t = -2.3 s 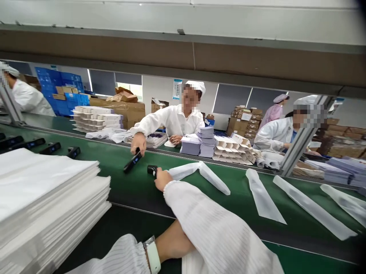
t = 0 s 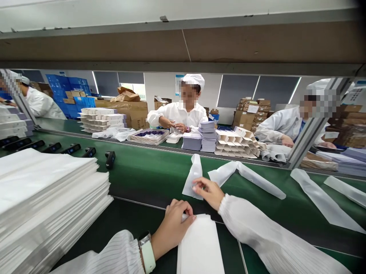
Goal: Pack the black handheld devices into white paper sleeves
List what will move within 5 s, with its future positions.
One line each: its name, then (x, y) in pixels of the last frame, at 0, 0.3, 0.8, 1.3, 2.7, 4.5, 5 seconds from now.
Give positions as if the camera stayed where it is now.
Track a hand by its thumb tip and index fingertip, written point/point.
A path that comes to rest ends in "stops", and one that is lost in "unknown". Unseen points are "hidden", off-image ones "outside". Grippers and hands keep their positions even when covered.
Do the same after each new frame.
black handheld device: (89, 153) (89, 153) (89, 153) (89, 153) (89, 153) (136, 163) (185, 180)
white paper sleeve: (200, 245) (199, 249) (199, 253) (199, 258) (201, 256) hidden (194, 228)
right hand: (194, 188)/(192, 183) (200, 221)/(198, 215) (201, 216)/(200, 219) (201, 221)/(199, 215) (202, 215)/(208, 229) (152, 174)/(150, 170) (199, 179)/(209, 160)

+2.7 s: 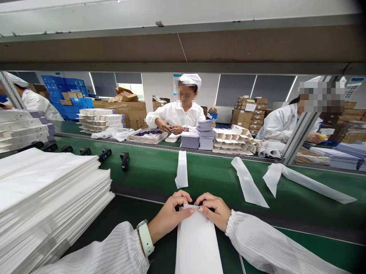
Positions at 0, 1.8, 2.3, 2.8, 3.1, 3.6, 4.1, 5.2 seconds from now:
black handheld device: (125, 161) (142, 161) (192, 173) hidden hidden hidden hidden hidden
white paper sleeve: (197, 241) hidden (191, 216) (193, 207) (216, 182) (230, 182) stops
black handheld device: (105, 156) (105, 156) (105, 156) (105, 156) (105, 156) (105, 156) (105, 156) (189, 164)
white paper sleeve: hidden hidden hidden hidden (195, 226) (196, 232) (194, 234) (192, 229)
right hand: (199, 207)/(205, 219) (152, 171)/(149, 167) (196, 173)/(206, 156) (203, 201)/(197, 209) (219, 154)/(216, 160) (195, 204)/(195, 198) (196, 210)/(194, 205) (188, 160)/(193, 150)

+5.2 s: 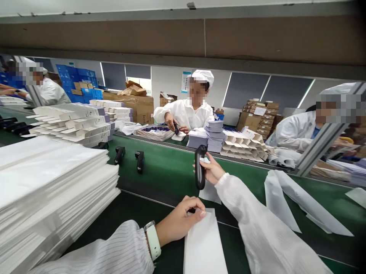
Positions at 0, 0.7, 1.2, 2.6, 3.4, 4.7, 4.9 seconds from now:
white paper sleeve: (204, 242) (212, 239) (214, 185) (318, 209) stops
black handheld device: (140, 161) (140, 161) (140, 161) (232, 183) hidden hidden hidden
white paper sleeve: hidden hidden (202, 245) (210, 256) (224, 254) (252, 178) (252, 178)
black handheld device: hidden hidden hidden (144, 161) (144, 161) (197, 160) (232, 167)
left hand: (205, 210)/(204, 217) (208, 187)/(205, 194) (205, 231)/(199, 217) (204, 217)/(198, 218) (203, 185)/(199, 190) (193, 206)/(191, 210) (197, 210)/(192, 212)
right hand: (199, 162)/(204, 152) (215, 220)/(206, 220) (222, 158)/(223, 165) (214, 180)/(223, 154) (207, 193)/(205, 204) (191, 159)/(195, 155) (211, 172)/(216, 149)

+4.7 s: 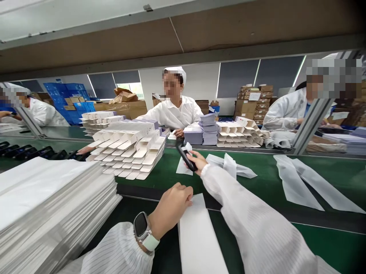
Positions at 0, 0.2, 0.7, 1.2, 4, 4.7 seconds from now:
black handheld device: (186, 156) (207, 158) (203, 171) (194, 180) hidden hidden
white paper sleeve: (199, 236) (200, 237) (201, 238) (206, 232) (269, 180) (269, 180)
white paper sleeve: hidden hidden hidden hidden (196, 231) (198, 246)
left hand: (190, 200)/(189, 203) (194, 202)/(190, 205) (198, 202)/(188, 205) (198, 190)/(191, 196) (192, 212)/(196, 210) (193, 208)/(194, 209)
right hand: (185, 155)/(189, 151) (201, 165)/(205, 143) (201, 165)/(206, 148) (196, 167)/(192, 169) (214, 236)/(206, 220) (200, 204)/(194, 207)

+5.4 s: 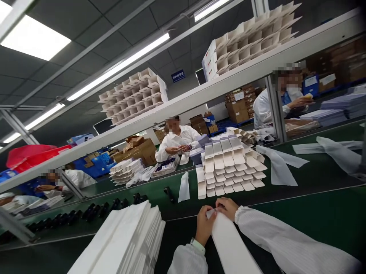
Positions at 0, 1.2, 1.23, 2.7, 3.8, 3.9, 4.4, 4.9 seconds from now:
white paper sleeve: (232, 244) (223, 231) (223, 232) (204, 216) (215, 178) stops
black handheld device: hidden (150, 196) (150, 196) (150, 196) (185, 188) (186, 187) (203, 176) (206, 184)
left hand: (215, 212)/(215, 212) (216, 215)/(217, 217) (217, 215)/(217, 217) (198, 190)/(200, 194) (212, 209)/(212, 214) (211, 208)/(212, 213) stops
right hand: (217, 208)/(217, 209) (213, 202)/(214, 205) (209, 200)/(210, 202) (212, 196)/(208, 201) (186, 197)/(186, 192) (189, 197)/(189, 192) (208, 177)/(208, 164) (209, 184)/(211, 173)

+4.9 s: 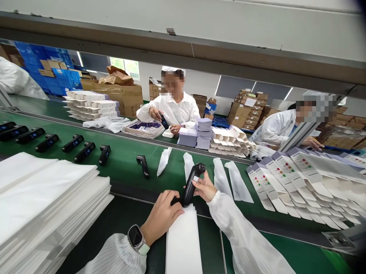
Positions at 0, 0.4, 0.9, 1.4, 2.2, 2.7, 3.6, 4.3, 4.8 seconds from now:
black handheld device: (193, 184) (187, 196) hidden hidden hidden hidden hidden hidden hidden
white paper sleeve: (183, 240) (183, 236) (188, 180) (213, 180) stops
black handheld device: (144, 165) (144, 165) (144, 165) (144, 165) (144, 165) (144, 165) (197, 175) hidden hidden
white paper sleeve: hidden hidden (180, 233) (184, 226) (181, 235) (179, 239) (185, 238) (204, 200) (225, 176)
left hand: (181, 208)/(180, 212) (182, 192)/(179, 198) (179, 200)/(177, 202) (178, 203)/(176, 203) (187, 213)/(187, 200) (187, 217)/(183, 213) (188, 207)/(187, 211) (182, 193)/(183, 188) (182, 214)/(179, 210)
right hand: (194, 182)/(199, 167) (189, 190)/(183, 200) (205, 154)/(200, 158) (188, 182)/(186, 177) (191, 210)/(191, 208) (188, 212)/(189, 211) (200, 168)/(202, 159) (209, 166)/(203, 173) (205, 166)/(206, 161)

